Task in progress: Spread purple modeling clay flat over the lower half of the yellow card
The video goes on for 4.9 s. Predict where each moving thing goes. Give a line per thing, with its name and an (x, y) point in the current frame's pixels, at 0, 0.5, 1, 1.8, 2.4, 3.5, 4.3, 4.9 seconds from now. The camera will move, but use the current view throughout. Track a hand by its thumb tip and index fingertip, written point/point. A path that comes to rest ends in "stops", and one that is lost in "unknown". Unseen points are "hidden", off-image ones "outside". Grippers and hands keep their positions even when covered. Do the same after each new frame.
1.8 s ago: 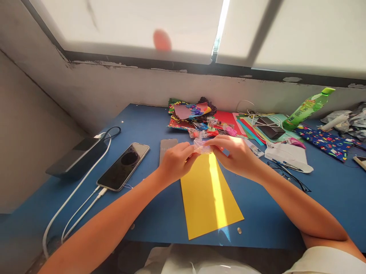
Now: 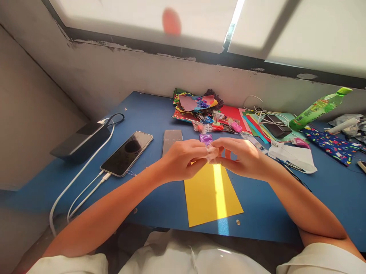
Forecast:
small clear plastic clay bag: (212, 153) (222, 152) (209, 164) (216, 152) (212, 149) (218, 126) (224, 135) (224, 135)
left hand: (205, 155)/(202, 167) (214, 154)/(195, 160) (221, 164)/(205, 174) (219, 157)/(191, 162) (216, 148)/(196, 160) (207, 144)/(211, 151) (216, 154)/(205, 164) (224, 165)/(214, 167)
right hand: (213, 159)/(210, 153) (230, 147)/(232, 152) (215, 165)/(214, 167) (229, 150)/(220, 154) (218, 155)/(210, 151) (219, 125)/(225, 127) (227, 149)/(221, 152) (230, 160)/(223, 161)

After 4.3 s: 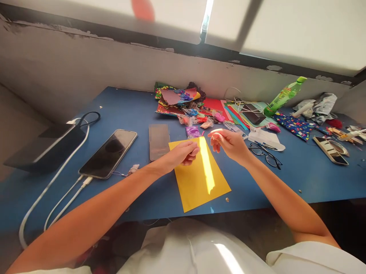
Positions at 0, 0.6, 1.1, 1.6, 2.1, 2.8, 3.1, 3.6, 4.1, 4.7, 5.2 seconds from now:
lump of brownish-mauve modeling clay: hidden (203, 148) (199, 146) (201, 147) (198, 152) (200, 151) (203, 152) (203, 158) (208, 145) (206, 149) (209, 149)
left hand: (203, 142)/(193, 153) (210, 150)/(202, 154) (206, 146)/(199, 152) (206, 148)/(200, 155) (200, 131)/(197, 157) (214, 151)/(203, 156) (214, 154)/(203, 159) (208, 156)/(200, 165) (204, 148)/(202, 156) (218, 148)/(210, 155) (207, 152)/(200, 164)
right hand: (212, 134)/(207, 139) (215, 144)/(209, 147) (212, 149)/(208, 152) (215, 147)/(214, 154) (215, 146)/(203, 133) (215, 160)/(195, 142) (205, 151)/(197, 141) (201, 161)/(198, 159) (213, 143)/(211, 145) (206, 149)/(203, 143) (210, 148)/(210, 151)

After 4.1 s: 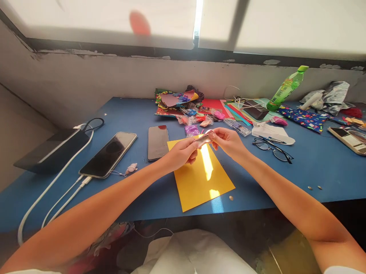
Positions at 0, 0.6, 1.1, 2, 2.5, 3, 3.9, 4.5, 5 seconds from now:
lump of brownish-mauve modeling clay: (204, 138) (202, 140) (205, 141) (205, 145) (200, 144) (207, 138) (206, 140) (206, 147) (202, 140)
left hand: (201, 142)/(199, 149) (212, 136)/(206, 147) (203, 145)/(196, 157) (204, 139)/(203, 154) (203, 137)/(202, 150) (206, 138)/(201, 150) (205, 138)/(198, 151) (209, 142)/(205, 158) (204, 125)/(197, 146)
right hand: (208, 133)/(208, 138) (201, 140)/(199, 137) (205, 138)/(208, 144) (202, 143)/(204, 145) (202, 147)/(198, 133) (207, 139)/(206, 140) (207, 137)/(208, 137) (199, 148)/(196, 148) (207, 140)/(205, 124)

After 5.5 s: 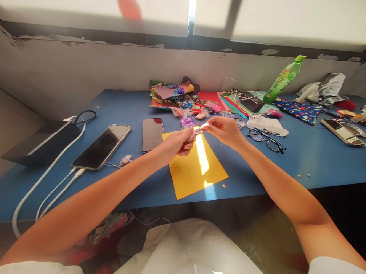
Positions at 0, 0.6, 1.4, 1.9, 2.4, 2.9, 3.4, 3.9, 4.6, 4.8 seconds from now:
lump of brownish-mauve modeling clay: (200, 129) (198, 139) (199, 135) (196, 135) (204, 131) (203, 136) (194, 140) (191, 133) (201, 125) (196, 144)
left hand: (199, 124)/(192, 141) (199, 133)/(198, 146) (200, 127)/(188, 144) (202, 131)/(198, 142) (202, 132)/(194, 148) (202, 134)/(192, 148) (206, 141)/(199, 148) (191, 117)/(193, 143) (195, 119)/(185, 141) (196, 119)/(193, 143)
right hand: (201, 125)/(206, 129) (192, 142)/(197, 142) (196, 134)/(196, 139) (197, 135)/(193, 131) (208, 123)/(202, 119) (200, 128)/(201, 136) (192, 138)/(187, 140) (211, 119)/(206, 115) (206, 118)/(206, 116) (193, 141)/(189, 119)

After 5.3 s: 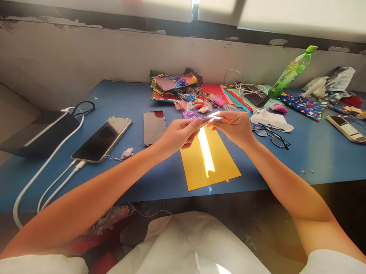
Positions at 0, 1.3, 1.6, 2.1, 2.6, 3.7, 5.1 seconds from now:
lump of brownish-mauve modeling clay: (208, 119) (196, 116) (205, 131) (206, 120) (200, 135) (202, 133) (209, 137)
left hand: (204, 117)/(193, 135) (196, 100)/(196, 130) (212, 123)/(202, 139) (199, 127)/(192, 136) (209, 118)/(210, 135) (208, 127)/(205, 141) (212, 133)/(202, 147)
right hand: (207, 122)/(207, 119) (207, 125)/(203, 107) (198, 135)/(188, 120) (208, 119)/(209, 120) (199, 135)/(191, 127) (196, 138)/(196, 135) (202, 144)/(203, 137)

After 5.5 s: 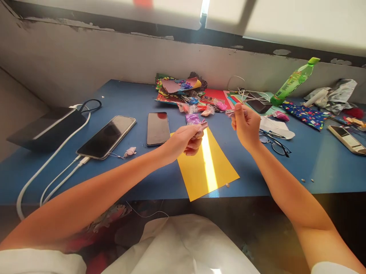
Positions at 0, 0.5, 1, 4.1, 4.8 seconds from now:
lump of brownish-mauve modeling clay: (203, 127) (208, 138) (203, 143) (197, 139) (206, 128)
left hand: (204, 124)/(195, 136) (213, 138)/(207, 148) (212, 124)/(214, 148) (207, 126)/(211, 138) (203, 132)/(202, 135)
right hand: (240, 104)/(236, 124) (208, 127)/(216, 144) (209, 132)/(202, 141) (183, 143)/(179, 123) (213, 121)/(213, 125)

